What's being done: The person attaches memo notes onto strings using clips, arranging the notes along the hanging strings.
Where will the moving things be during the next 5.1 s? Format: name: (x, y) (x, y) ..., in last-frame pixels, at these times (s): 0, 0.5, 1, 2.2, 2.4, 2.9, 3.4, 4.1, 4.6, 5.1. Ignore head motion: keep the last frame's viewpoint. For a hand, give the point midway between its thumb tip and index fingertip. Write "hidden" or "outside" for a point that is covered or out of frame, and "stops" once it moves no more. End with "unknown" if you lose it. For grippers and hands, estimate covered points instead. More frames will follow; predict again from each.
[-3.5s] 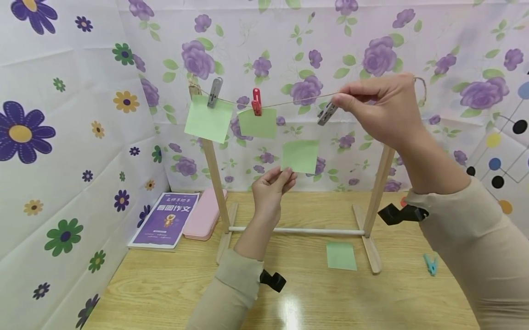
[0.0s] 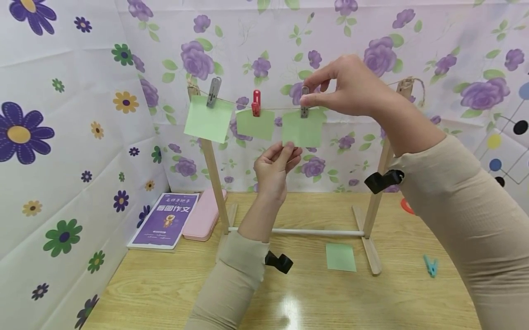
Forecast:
green memo note: (341, 258) (341, 258) (341, 258) (341, 258) (341, 258) (341, 258) (340, 256) (330, 253) (324, 244) (321, 226)
turquoise clip: (431, 267) (431, 267) (431, 267) (431, 267) (431, 267) (431, 267) (416, 259) (412, 256) (411, 250) (415, 237)
left hand: (287, 143) (289, 141) (290, 147) (308, 220) (307, 226) (320, 239) (330, 249) (320, 254) (315, 241) (309, 229)
right hand: (298, 98) (306, 82) (332, 147) (388, 213) (397, 221) (412, 246) (407, 255) (400, 255) (400, 248) (407, 237)

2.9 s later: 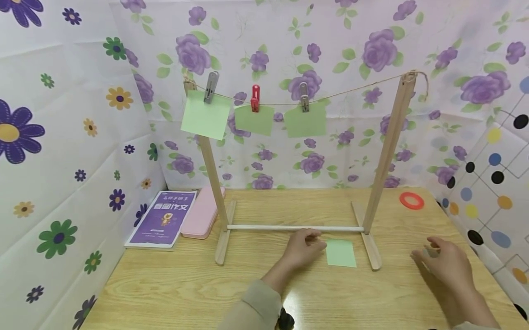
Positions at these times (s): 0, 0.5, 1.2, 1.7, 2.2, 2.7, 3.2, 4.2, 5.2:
green memo note: (341, 253) (340, 253) (331, 251) (325, 242) (321, 224) (320, 215) (320, 203) (342, 182) (359, 151)
turquoise clip: (432, 249) (421, 258) (417, 255) (417, 249) (421, 236) (415, 218) (411, 201) (402, 154) (384, 106)
left hand: (320, 236) (329, 246) (320, 251) (315, 238) (309, 226) (308, 217) (306, 206) (324, 187) (339, 163)
right hand: (411, 241) (406, 251) (399, 251) (399, 243) (406, 233) (408, 212) (408, 197) (393, 149) (385, 97)

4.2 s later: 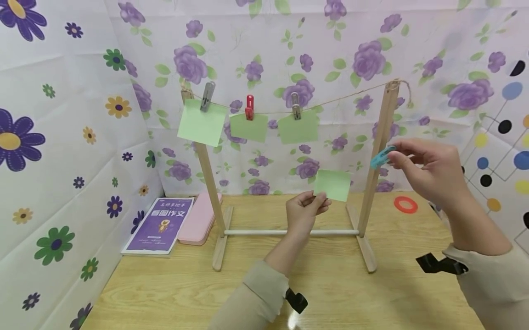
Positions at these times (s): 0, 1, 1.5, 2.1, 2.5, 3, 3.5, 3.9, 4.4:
green memo note: (332, 185) (348, 154) (349, 144) (349, 135) (345, 129) (345, 126) (345, 127) (347, 127) (348, 123)
turquoise clip: (383, 157) (368, 113) (366, 86) (357, 89) (353, 96) (352, 98) (350, 100) (350, 98) (346, 96)
left hand: (318, 191) (332, 167) (335, 158) (335, 151) (333, 147) stops
right hand: (382, 153) (372, 104) (367, 73) (356, 77) (353, 84) (350, 88) (349, 94) (347, 95) (350, 78)

